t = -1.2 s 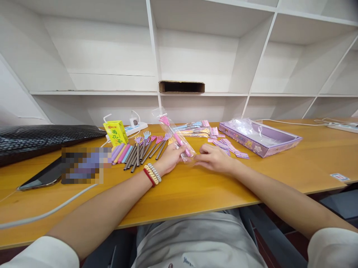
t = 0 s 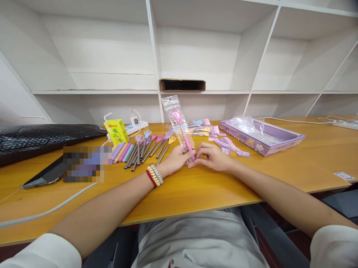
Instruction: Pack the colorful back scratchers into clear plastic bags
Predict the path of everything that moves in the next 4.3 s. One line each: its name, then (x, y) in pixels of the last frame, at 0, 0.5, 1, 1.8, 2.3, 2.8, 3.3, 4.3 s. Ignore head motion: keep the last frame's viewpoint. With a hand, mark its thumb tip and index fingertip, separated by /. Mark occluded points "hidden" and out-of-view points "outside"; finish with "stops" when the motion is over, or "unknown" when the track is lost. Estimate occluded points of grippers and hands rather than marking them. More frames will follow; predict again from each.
pink back scratcher in clear plastic bag: (182, 132) (185, 132) (192, 133) (198, 133) (197, 134) (196, 133) (198, 132) (199, 130)
left hand: (197, 152)/(195, 155) (200, 157)/(197, 156) (200, 163)/(199, 159) (198, 160)/(199, 157) (199, 162)/(200, 161) (199, 159)/(201, 159) (199, 160)/(202, 160) (199, 163)/(198, 161)
right hand: (196, 162)/(197, 161) (196, 162)/(200, 161) (197, 167)/(202, 170) (197, 162)/(201, 169) (198, 161)/(204, 169) (198, 162)/(198, 168) stops

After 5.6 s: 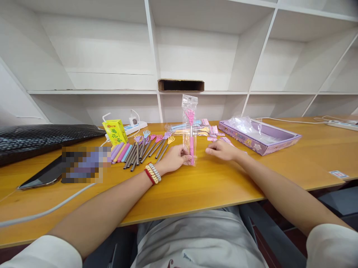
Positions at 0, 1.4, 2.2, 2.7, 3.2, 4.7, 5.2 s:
right hand: (206, 152)/(213, 156) (223, 141)/(223, 139) (221, 141)/(226, 142) (223, 142)/(224, 140) (219, 142)/(225, 144) (221, 141)/(224, 143) (220, 143)/(223, 147)

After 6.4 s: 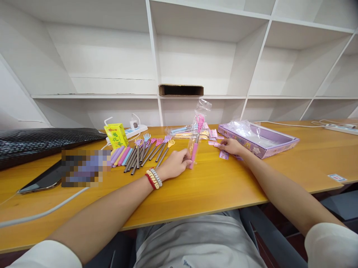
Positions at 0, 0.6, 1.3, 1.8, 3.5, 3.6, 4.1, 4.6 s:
pink back scratcher in clear plastic bag: (198, 136) (198, 136) (198, 136) (199, 136) (201, 156) (201, 155) (199, 154) (198, 156)
small pink paper label: (220, 146) (219, 146) (220, 147) (219, 145) (221, 135) (222, 133) (217, 142) (217, 143)
left hand: (191, 161)/(190, 162) (191, 161)/(190, 162) (192, 161)/(190, 162) (192, 161)/(190, 162) (192, 159)/(187, 162) (191, 158)/(187, 162) (190, 157)/(184, 160) (195, 165)/(185, 168)
right hand: (218, 147)/(220, 146) (219, 148)/(220, 145) (221, 144)/(222, 145) (220, 142)/(218, 139) (223, 135)/(224, 137) (224, 133)/(225, 136) (218, 143)/(220, 144) (216, 146)/(222, 147)

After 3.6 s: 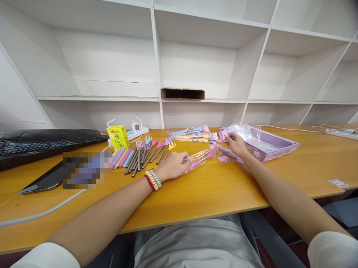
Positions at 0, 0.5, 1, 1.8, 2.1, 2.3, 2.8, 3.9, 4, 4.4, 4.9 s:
small pink paper label: (223, 136) (218, 145) (217, 146) (219, 143) stops
left hand: (192, 161)/(187, 165) (190, 159)/(184, 163) (196, 168)/(185, 170) (197, 166)/(187, 175) (197, 162)/(185, 174) (197, 161)/(185, 174) (197, 162)/(186, 174) (197, 162)/(188, 173) (197, 162)/(187, 173) stops
right hand: (225, 137)/(226, 139) (219, 146)/(220, 147) (217, 150)/(223, 151) (219, 146)/(225, 148) (219, 146)/(224, 145) (219, 146)/(222, 140) (218, 147)/(220, 144) (220, 146)/(219, 135) (221, 146)/(216, 138) (219, 146)/(218, 144) (220, 145)/(218, 142)

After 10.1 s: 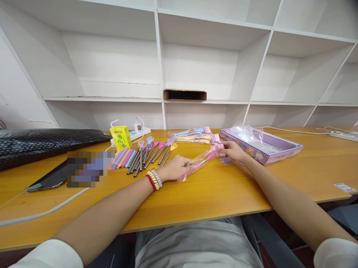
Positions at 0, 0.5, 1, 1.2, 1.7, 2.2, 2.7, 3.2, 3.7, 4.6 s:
pink back scratcher in clear plastic bag: (200, 162) (201, 162) (201, 162) (201, 162) (200, 162) (200, 162) (200, 162) (201, 162) (203, 152) (200, 145)
small pink paper label: (219, 150) (219, 150) (220, 150) (220, 150) (220, 152) (219, 151) (219, 152) (221, 150) (219, 137) (216, 124)
left hand: (198, 166)/(189, 174) (198, 166)/(187, 174) (199, 167)/(187, 174) (198, 167)/(188, 174) (198, 167)/(187, 174) (198, 167)/(187, 174) (198, 167)/(188, 174) (199, 167)/(191, 174) (196, 161)/(191, 169) (193, 154)/(191, 156)
right hand: (217, 151)/(219, 151) (216, 151)/(218, 150) (216, 158)/(217, 149) (217, 157)/(218, 150) (218, 149)/(215, 150) (217, 151)/(216, 152) (219, 155)/(214, 150) (218, 154)/(215, 149) (215, 146)/(219, 130) (193, 156)/(193, 159)

